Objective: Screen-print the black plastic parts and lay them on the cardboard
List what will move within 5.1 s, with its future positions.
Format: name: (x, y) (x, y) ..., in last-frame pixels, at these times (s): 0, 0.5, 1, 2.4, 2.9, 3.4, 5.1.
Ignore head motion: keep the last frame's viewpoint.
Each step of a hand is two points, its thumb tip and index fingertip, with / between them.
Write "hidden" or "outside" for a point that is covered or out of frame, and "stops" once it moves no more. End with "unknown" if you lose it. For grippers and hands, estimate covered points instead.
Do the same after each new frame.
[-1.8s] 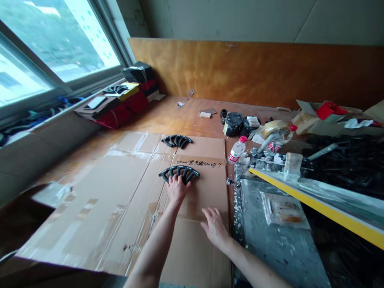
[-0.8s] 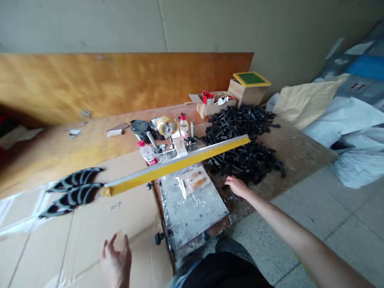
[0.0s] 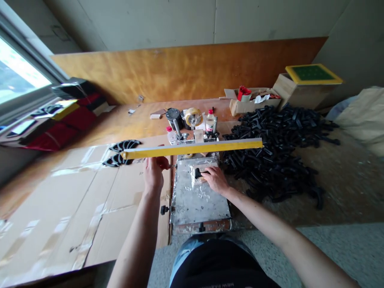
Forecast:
yellow-edged printing screen frame: (193, 147) (199, 189) (197, 187) (187, 150) (187, 150) (195, 186) (196, 155)
small squeegee: (199, 136) (199, 150) (198, 168) (196, 139) stops
curved black plastic part: (200, 173) hidden hidden hidden (158, 204) stops
left hand: (153, 152)/(163, 152) (176, 187)/(172, 180) (176, 187)/(175, 182) unknown
right hand: (205, 178)/(201, 174) (200, 155)/(197, 146) (202, 174)/(201, 176) (245, 181)/(243, 178) (205, 177)/(202, 175) (223, 159)/(220, 156) (209, 174)/(207, 168)

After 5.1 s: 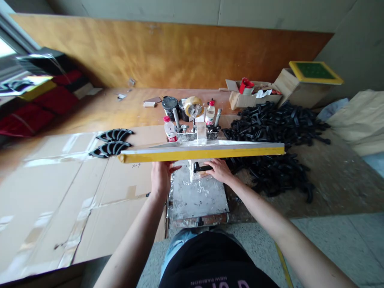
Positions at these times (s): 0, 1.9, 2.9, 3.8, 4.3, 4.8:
yellow-edged printing screen frame: (201, 150) hidden (200, 184) (195, 146) (195, 146) (201, 185)
small squeegee: (201, 131) (201, 131) (200, 141) (209, 133) stops
curved black plastic part: (202, 168) (148, 200) stops
curved black plastic part: hidden hidden hidden (133, 212) (139, 205) (139, 205)
right hand: (209, 169)/(207, 163) (211, 148)/(210, 138) (202, 146)/(199, 134) (246, 184)/(238, 183) (206, 174)/(204, 172) (223, 159)/(220, 159)

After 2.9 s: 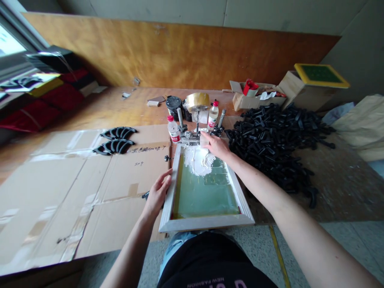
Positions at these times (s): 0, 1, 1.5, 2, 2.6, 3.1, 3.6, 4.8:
yellow-edged printing screen frame: (204, 184) (201, 146) (201, 146) (204, 185) (203, 182) (203, 183) (211, 146) (201, 145)
small squeegee: (205, 141) (215, 134) (215, 134) (215, 134) (204, 166) (199, 154) (204, 130) (204, 130)
curved black plastic part: hidden (135, 209) (142, 203) stops
left hand: (171, 177)/(172, 172) (141, 207)/(148, 213) (151, 164)/(155, 168) (169, 173)/(174, 172) (176, 183)/(174, 179) (175, 181)/(173, 176) (158, 145)/(169, 143) unknown
right hand: (206, 146)/(203, 134) (248, 186)/(241, 185) (209, 175)/(206, 172) (226, 160)/(222, 160) (204, 172)/(203, 174) (199, 160)/(196, 153) (218, 160)/(217, 155) (255, 160)/(251, 154)

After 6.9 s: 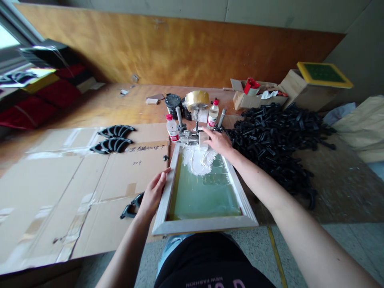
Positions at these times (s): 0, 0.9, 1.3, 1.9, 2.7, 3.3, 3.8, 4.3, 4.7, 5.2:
yellow-edged printing screen frame: (203, 186) (220, 145) (220, 145) (220, 145) (220, 145) (220, 145) (220, 145) (206, 169) (204, 188) (203, 185)
small squeegee: (204, 138) (203, 130) (203, 130) (203, 130) (203, 130) (203, 130) (203, 130) (203, 130) (203, 144) (203, 166)
curved black plastic part: (157, 197) (157, 197) (157, 197) (158, 197) (142, 191) (115, 159) (121, 161) stops
curved black plastic part: (149, 199) (149, 199) (149, 199) (150, 198) (138, 192) (108, 160) (113, 162) stops
curved black plastic part: (137, 204) (137, 204) (137, 204) (138, 204) (118, 195) (96, 160) (105, 163) stops
curved black plastic part: (128, 212) (128, 212) (128, 212) (130, 210) (112, 198) (88, 162) (97, 166) stops
curved black plastic part: hidden (130, 214) (128, 215) (124, 216) (112, 203) (83, 168) (89, 169) stops
curved black plastic part: hidden hidden (234, 158) (202, 168) (204, 168) (204, 168) (199, 169) hidden hidden hidden
left hand: (166, 174)/(170, 171) (154, 207)/(162, 209) unknown
right hand: (207, 141)/(204, 129) (217, 168)/(212, 167) (234, 161)/(235, 151) (206, 171)/(203, 170) (137, 205)/(142, 198) (108, 177)/(112, 169) (192, 177)/(191, 165) (237, 153)/(234, 149) (203, 150)/(201, 143) (205, 172)/(203, 174)

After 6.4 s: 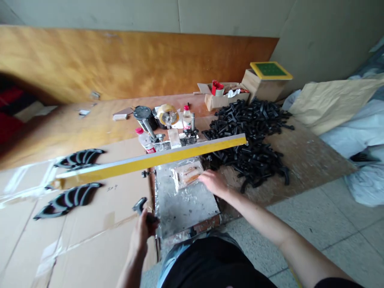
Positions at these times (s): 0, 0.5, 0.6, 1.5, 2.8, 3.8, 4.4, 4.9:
yellow-edged printing screen frame: (159, 159) (159, 159) (159, 159) (183, 194) (187, 193) (163, 156) (181, 147) (189, 192)
curved black plastic part: (143, 210) (126, 232) (126, 232) (126, 232) (126, 232) (126, 232) (126, 232) hidden
curved black plastic part: hidden (216, 160) (206, 163) hidden hidden (113, 251) (106, 240) (106, 240)
curved black plastic part: hidden hidden hidden hidden hidden (220, 155) (181, 177) hidden
left hand: (149, 210)/(154, 218) (127, 199)/(129, 207) (125, 194)/(128, 199) (143, 197)/(151, 192) (142, 192)/(150, 187) (122, 241)/(128, 252) (123, 168)/(131, 170) (140, 194)/(150, 188)
right hand: (204, 181)/(201, 181) (212, 167)/(212, 164) (202, 170)/(204, 165) (202, 153)/(202, 150) (184, 143)/(180, 133) (222, 158)/(217, 158) (178, 177)/(175, 173) unknown

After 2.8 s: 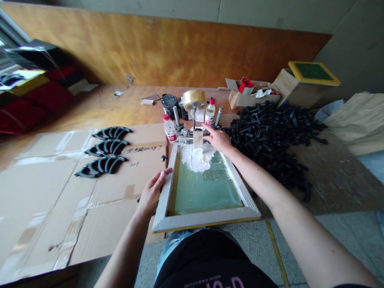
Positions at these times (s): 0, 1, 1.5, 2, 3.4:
yellow-edged printing screen frame: (203, 184) (183, 145) (202, 140) (201, 184) (203, 180)
curved black plastic part: hidden (131, 218) (136, 206) stops
curved black plastic part: hidden (243, 155) (199, 168) hidden hidden
left hand: (166, 173)/(171, 171) (139, 211)/(142, 222) (154, 148)/(159, 152) (164, 175)/(171, 172) (163, 169)/(169, 166)
right hand: (206, 136)/(205, 126) (240, 158)/(234, 157) (194, 167)/(192, 163) unknown

